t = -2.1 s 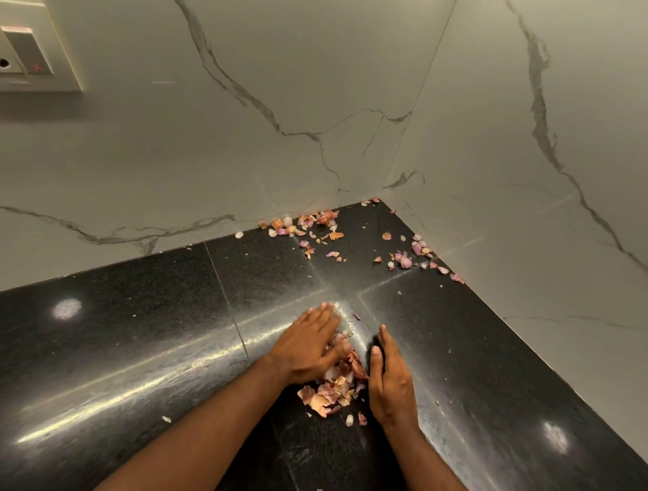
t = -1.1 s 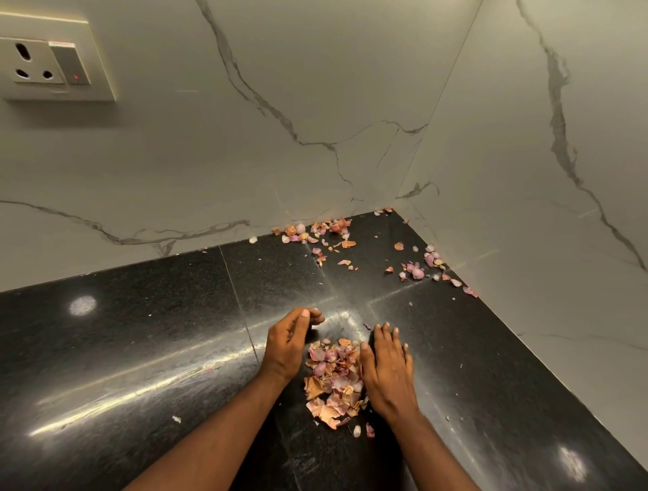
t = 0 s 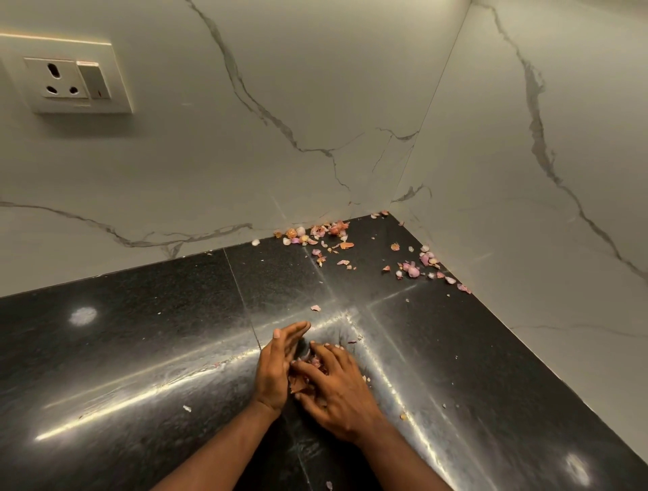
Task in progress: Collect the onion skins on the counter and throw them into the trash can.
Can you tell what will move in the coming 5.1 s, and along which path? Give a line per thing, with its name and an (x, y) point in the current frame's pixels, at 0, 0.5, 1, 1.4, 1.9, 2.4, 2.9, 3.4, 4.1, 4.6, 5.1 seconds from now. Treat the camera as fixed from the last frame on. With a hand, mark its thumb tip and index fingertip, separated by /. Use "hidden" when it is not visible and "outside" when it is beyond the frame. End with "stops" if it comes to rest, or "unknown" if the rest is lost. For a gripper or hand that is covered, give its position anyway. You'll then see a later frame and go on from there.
bunch of onion skins: (307, 375) (333, 372) (400, 405) (411, 407) (412, 419) (413, 415) (411, 411) (416, 414) (412, 412) stops
pinch of onion skin scraps: hidden hidden (348, 397) (349, 396) (352, 390) (355, 385) (341, 381) (340, 384) (340, 387) (345, 389) (350, 395)
left hand: (286, 326)/(304, 325) (289, 328)/(308, 327) (326, 305)/(304, 282) (367, 392)/(373, 363) (376, 398)/(371, 386) (360, 392)/(361, 380) (318, 397)/(282, 352) (367, 396)/(379, 371) (338, 391)/(339, 370) (339, 388)/(343, 374) (330, 411)/(340, 386)
right hand: (299, 394)/(296, 360) (323, 357)/(331, 377) (406, 376)/(407, 399) (408, 376)/(412, 396) (411, 385)/(416, 405) (413, 384)/(416, 399) (410, 380)/(414, 398) (410, 380)/(404, 392) stops

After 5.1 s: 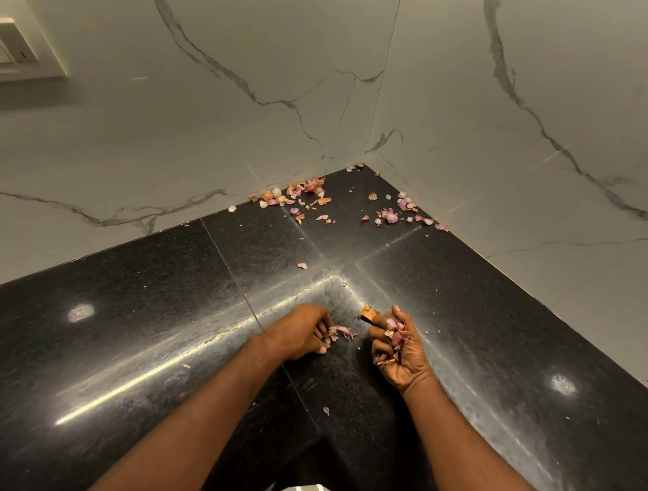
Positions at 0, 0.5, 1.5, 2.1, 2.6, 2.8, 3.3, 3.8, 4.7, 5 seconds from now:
bunch of onion skins: (394, 336) (394, 336) (398, 338) outside outside outside outside outside outside outside
pinch of onion skin scraps: (338, 333) (306, 349) (226, 388) outside outside outside outside outside outside outside
left hand: (321, 350)/(329, 327) (334, 342)/(368, 327) (227, 376)/(229, 364) outside outside outside outside outside outside outside

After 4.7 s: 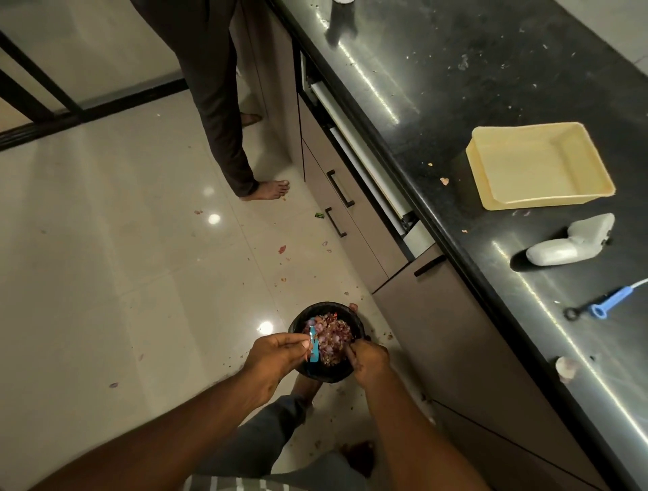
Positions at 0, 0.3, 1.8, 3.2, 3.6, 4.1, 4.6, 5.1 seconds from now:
left hand: (309, 347)/(308, 339) (311, 345)/(312, 336) (410, 375)/(394, 379) outside outside outside outside outside
right hand: (364, 337)/(356, 341) (342, 348)/(347, 344) (416, 386)/(421, 380) outside outside outside outside outside

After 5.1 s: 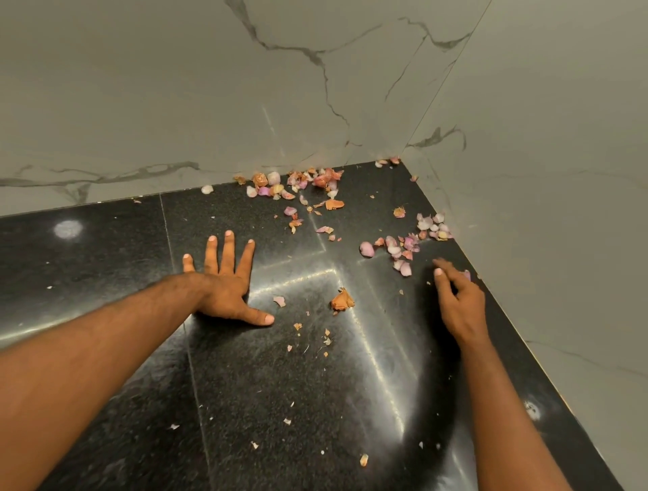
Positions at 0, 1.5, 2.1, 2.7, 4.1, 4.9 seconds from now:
left hand: (278, 324)/(249, 244) (277, 324)/(248, 243) (275, 324)/(248, 243) (274, 327)/(248, 243) (281, 308)/(250, 245) (301, 197)/(291, 191)
right hand: (438, 273)/(435, 263) (415, 224)/(415, 215) (355, 241)/(345, 228) (340, 253)/(326, 237) (365, 263)/(364, 252) (366, 259)/(363, 248)

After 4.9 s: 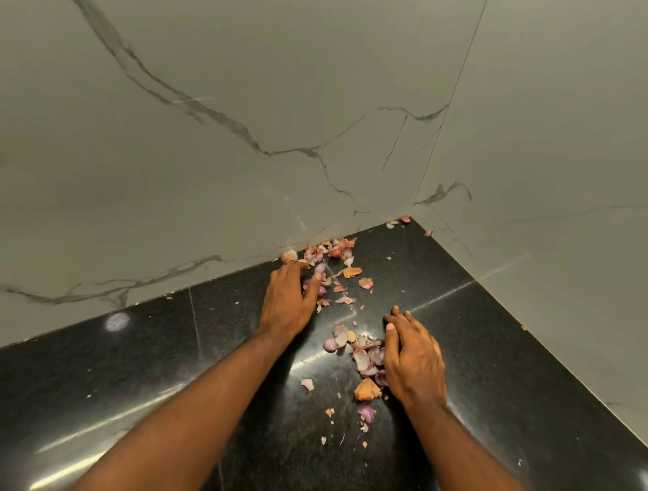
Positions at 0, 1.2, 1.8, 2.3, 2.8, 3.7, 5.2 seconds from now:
pile of pink and orange onion skins: (324, 263) (342, 309) (349, 323) (354, 330) (356, 330) (347, 330) (361, 337)
left hand: (318, 273)/(308, 268) (345, 289)/(347, 282) (349, 243)/(354, 252) (362, 285)/(370, 289) (334, 280)/(337, 270) (336, 279)/(338, 270) (363, 292)/(386, 302)

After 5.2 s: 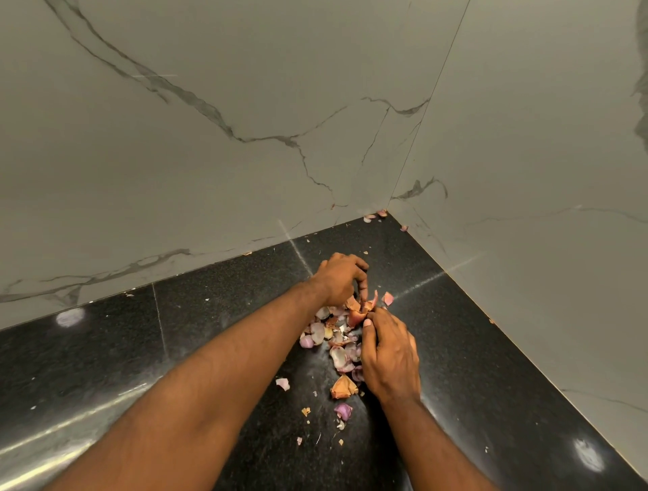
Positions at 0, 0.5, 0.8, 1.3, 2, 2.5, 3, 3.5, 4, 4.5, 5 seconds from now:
pile of pink and orange onion skins: (339, 334) (330, 333) (340, 337) (305, 364) (301, 369) (307, 370) (307, 370) (307, 370) (307, 370) (313, 376) (300, 368)
left hand: (342, 288)/(364, 298) (297, 270)/(305, 259) (304, 306)/(319, 295) (281, 286)/(299, 286) (277, 282)/(295, 283) (277, 284)/(296, 283) (279, 283)/(296, 285) (285, 287)/(296, 283) (209, 336)/(246, 331) (287, 390)/(262, 346) (254, 352)/(262, 326)
right hand: (370, 322)/(363, 314) (385, 324)/(386, 312) (388, 283)/(406, 273) (344, 320)/(328, 311) (397, 348)/(422, 329) (404, 380)/(419, 361) (407, 379)/(401, 361) (407, 378)/(396, 361) (400, 370)/(401, 345) (385, 368)/(388, 345) (332, 373)/(347, 342)

